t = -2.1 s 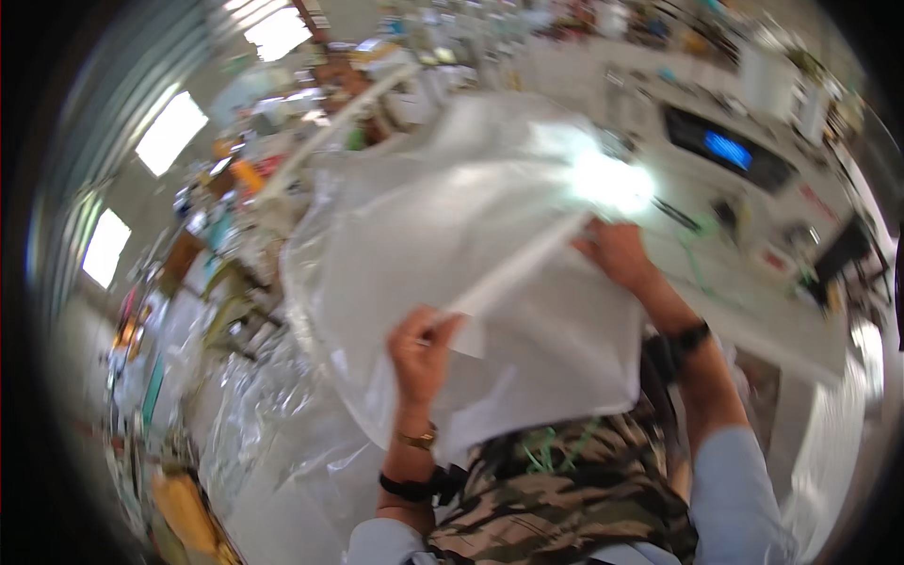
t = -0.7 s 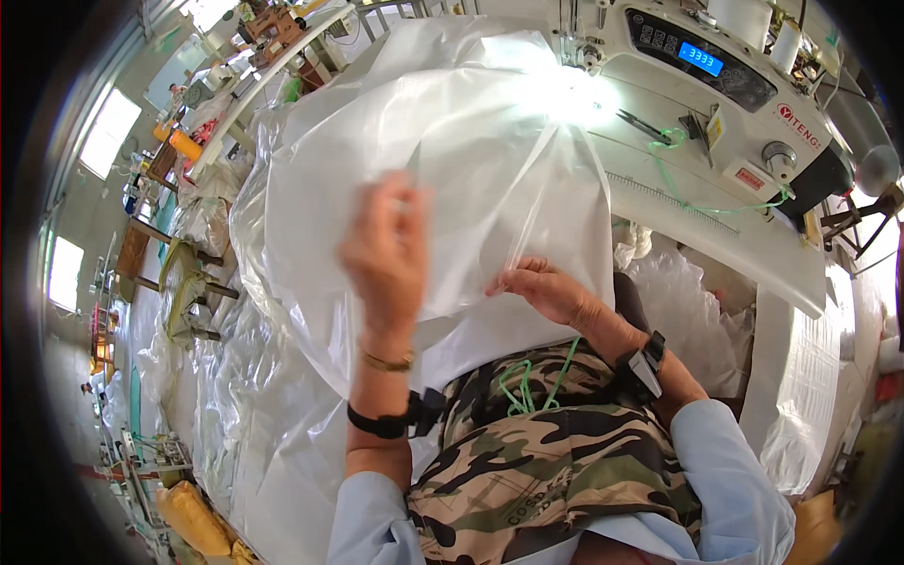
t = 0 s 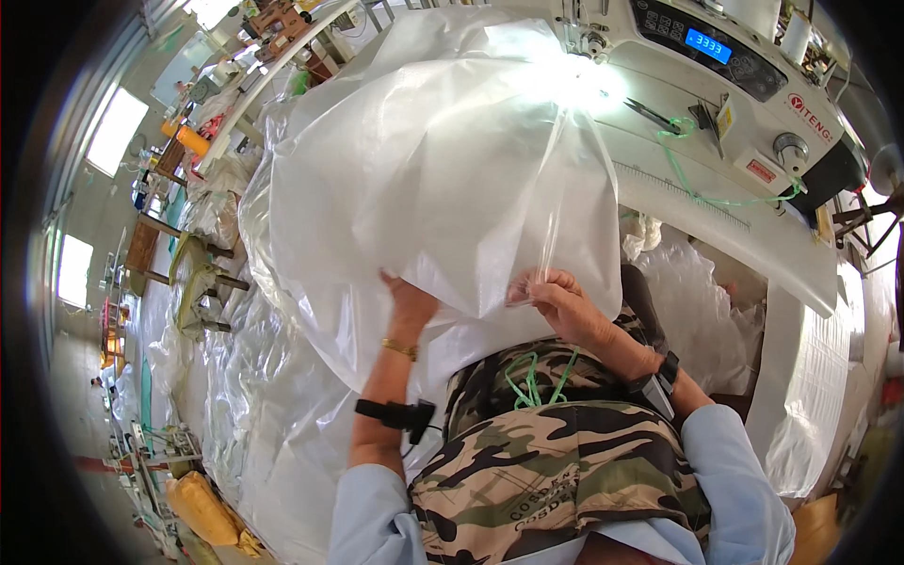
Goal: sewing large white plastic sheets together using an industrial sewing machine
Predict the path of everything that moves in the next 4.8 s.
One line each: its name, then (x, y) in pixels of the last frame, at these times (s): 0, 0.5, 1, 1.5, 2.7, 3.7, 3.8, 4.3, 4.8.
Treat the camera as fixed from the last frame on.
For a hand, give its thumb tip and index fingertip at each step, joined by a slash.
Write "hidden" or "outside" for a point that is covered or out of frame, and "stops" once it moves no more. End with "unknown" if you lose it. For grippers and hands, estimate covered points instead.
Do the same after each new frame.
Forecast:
large white plastic sheeting: (438, 205) (416, 235) (429, 227) (424, 226) (453, 183) (444, 214) (453, 214) stops
left hand: (432, 281)/(428, 248) (206, 345)/(204, 346) (418, 372)/(418, 380) (284, 364)/(275, 355) (509, 343)/(531, 285) (453, 263)/(448, 268) (455, 254)/(445, 265) (512, 302)/(508, 307) (500, 302)/(504, 311)
right hand: (531, 289)/(521, 295) (570, 283)/(564, 296) (537, 310)/(529, 321) (570, 280)/(560, 294) (539, 311)/(518, 313) (529, 311)/(520, 319) (535, 311)/(530, 323) (499, 383)/(515, 376) (484, 386)/(491, 376)

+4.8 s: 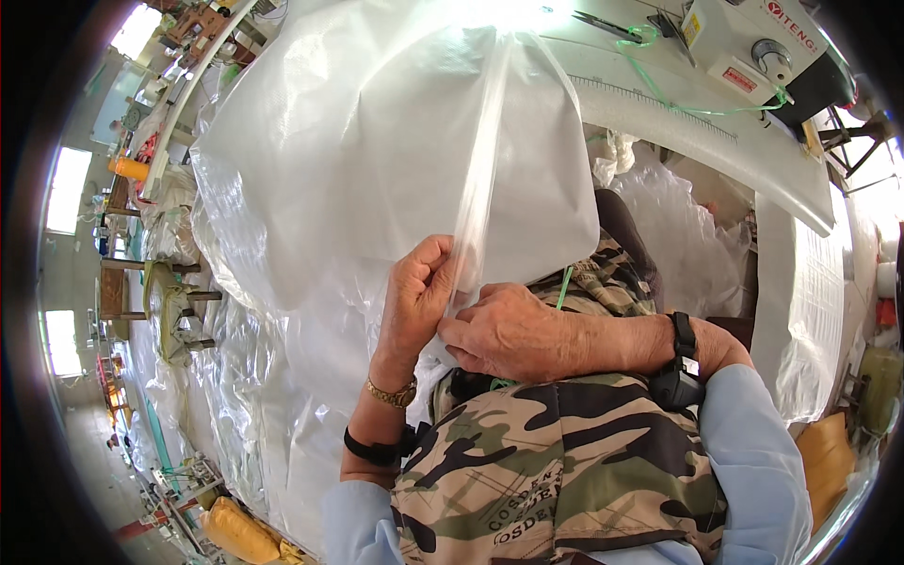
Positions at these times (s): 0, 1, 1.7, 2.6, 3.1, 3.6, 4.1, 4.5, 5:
large white plastic sheeting: (388, 169) (383, 164) (351, 177) (334, 57) (334, 155) (345, 188) (334, 177) (329, 164) (325, 154)
left hand: (460, 254)/(467, 263) (435, 240)/(420, 260) (465, 267)/(468, 265) (321, 159)/(323, 160) (432, 270)/(430, 273) (442, 281)/(446, 289) (446, 278)/(409, 229) (425, 275)/(408, 236) (417, 254)/(405, 228)
right hand: (460, 354)/(466, 340) (564, 239)/(576, 233) (466, 335)/(478, 325) (258, 250)/(256, 247) (468, 226)/(461, 216) (470, 257)/(454, 254) (465, 264)/(448, 249) (430, 242)/(434, 228) (424, 217)/(444, 186)

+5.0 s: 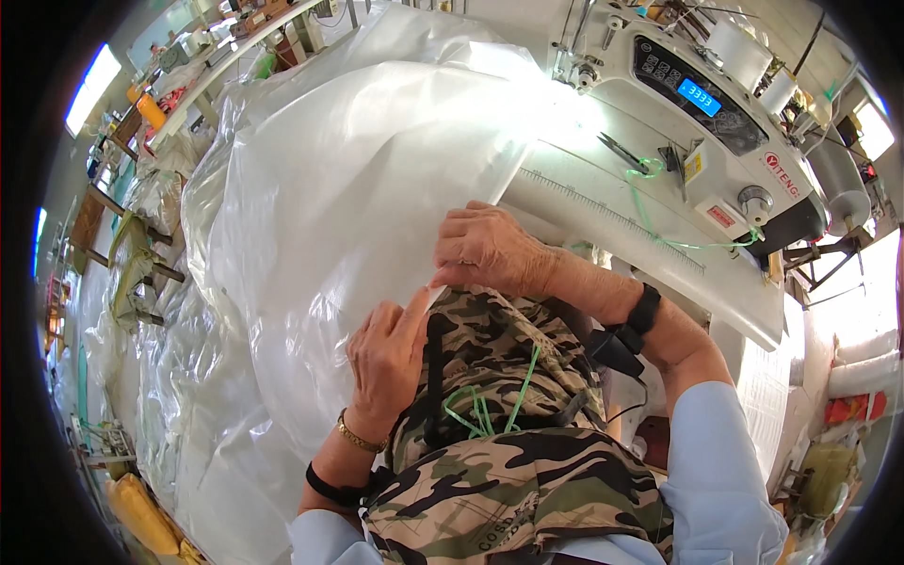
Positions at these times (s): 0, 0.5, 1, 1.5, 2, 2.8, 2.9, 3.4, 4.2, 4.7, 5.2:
large white plastic sheeting: (367, 205) (360, 208) (373, 194) (390, 185) (409, 160) (417, 134) (406, 128) (409, 124) (404, 147) (408, 150) (427, 155)
left hand: (423, 319)/(420, 295) (427, 305)/(431, 298) (404, 314)/(405, 302) (436, 346)/(454, 329) (457, 333)/(464, 322) (511, 196)/(504, 197) (516, 180)/(508, 182) (522, 159)/(523, 150) (451, 270)/(451, 241) (496, 272)/(490, 255) (481, 297)/(470, 302)
right hand: (438, 290)/(460, 268) (477, 231)/(497, 209) (506, 181)/(520, 158) (517, 141)/(532, 121) (524, 160)/(546, 133) (524, 167)/(542, 132) (531, 164)/(538, 138) (549, 146)/(546, 140) (543, 144)/(541, 142) (538, 141)/(537, 138) (547, 143)/(544, 133)

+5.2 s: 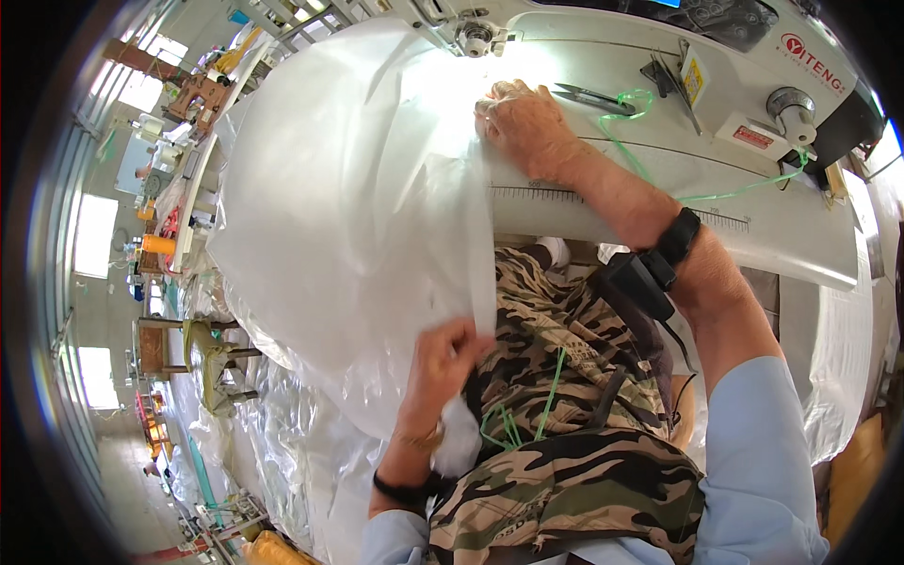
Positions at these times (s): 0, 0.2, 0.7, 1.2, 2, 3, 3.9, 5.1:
large white plastic sheeting: (360, 219) (347, 222) (341, 221) (343, 218) (338, 188) (331, 197) (361, 211) (366, 230)
left hand: (481, 337)/(471, 345) (478, 352)/(460, 364) (474, 165)/(455, 153) (482, 198)/(472, 180) (474, 147)/(471, 143) (474, 127)/(474, 119) (293, 186)/(276, 171) (278, 222)/(281, 219)
right hand: (493, 125)/(487, 112) (484, 131)/(472, 117) (486, 129)/(480, 117) (483, 128)/(485, 120) (491, 135)/(496, 126) (503, 132)/(498, 125) (508, 125)/(499, 110) (495, 138)/(489, 137)

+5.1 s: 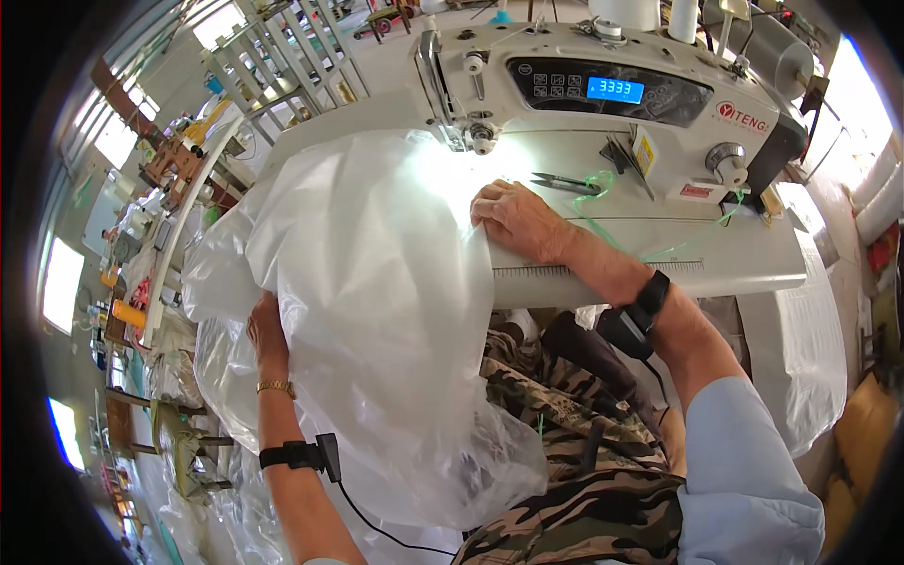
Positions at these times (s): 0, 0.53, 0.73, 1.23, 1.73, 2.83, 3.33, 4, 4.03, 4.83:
large white plastic sheeting: (367, 311) (365, 316) (358, 336) (358, 347) (352, 349) (374, 351) (297, 346) (376, 348) (376, 348) (383, 358)
left hand: (271, 299)/(272, 298) (249, 332)/(253, 337) (212, 383)/(206, 381) (488, 435)/(495, 409) (256, 440)/(260, 418) (321, 435)/(314, 424) (363, 491)/(365, 485) (417, 398)/(410, 371) (411, 394)/(403, 366) (449, 424)/(448, 435)
right hand: (488, 223)/(483, 222) (486, 226)/(482, 221) (509, 208)/(508, 200) (479, 379)/(461, 366) (482, 421)/(462, 414) (553, 468)/(548, 463) (515, 427)/(525, 418) (469, 368)/(457, 353) (455, 353)/(448, 338) (485, 439)/(478, 441)

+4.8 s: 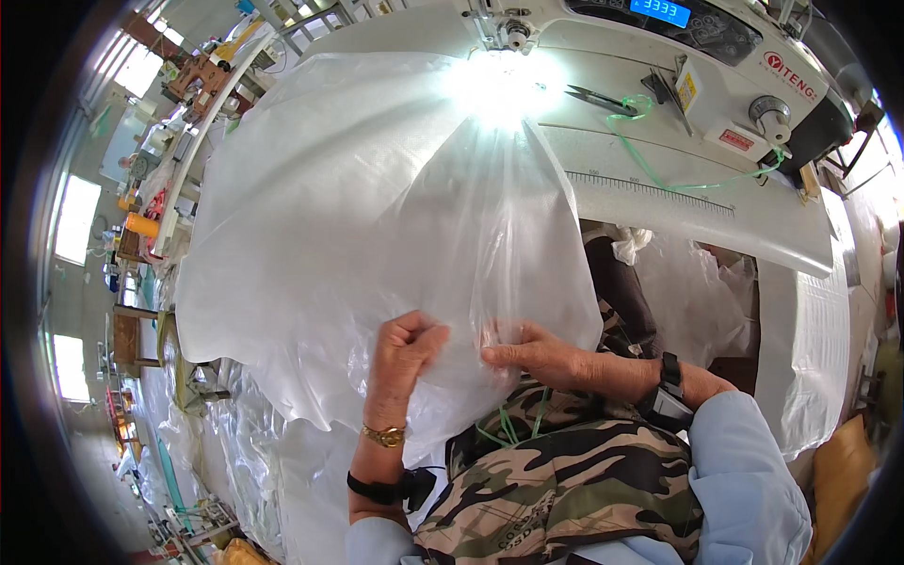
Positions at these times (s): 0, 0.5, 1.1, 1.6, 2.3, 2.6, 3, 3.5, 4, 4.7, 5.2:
large white plastic sheeting: (388, 247) (387, 246) (384, 238) (385, 233) (381, 240) (362, 251) (368, 243) (383, 234) (391, 223) (424, 220) (421, 239)
left hand: (447, 328)/(445, 340) (340, 283)/(344, 300) (338, 281)/(334, 303) (329, 280)/(318, 295) (307, 275)/(296, 259) (317, 248)/(281, 216) (347, 239)/(320, 188) (255, 220)/(256, 211) (400, 361)/(399, 357) (525, 287)/(506, 274) (519, 266)/(515, 277)
right hand: (483, 350)/(475, 353) (532, 356)/(525, 358) (537, 328)/(530, 273) (556, 305)/(543, 320) (600, 321)/(603, 325) (519, 258)/(509, 233) (517, 218)/(502, 178) (513, 215)/(504, 177) (507, 218)/(499, 183) (512, 354)/(505, 341) (572, 303)/(586, 284)

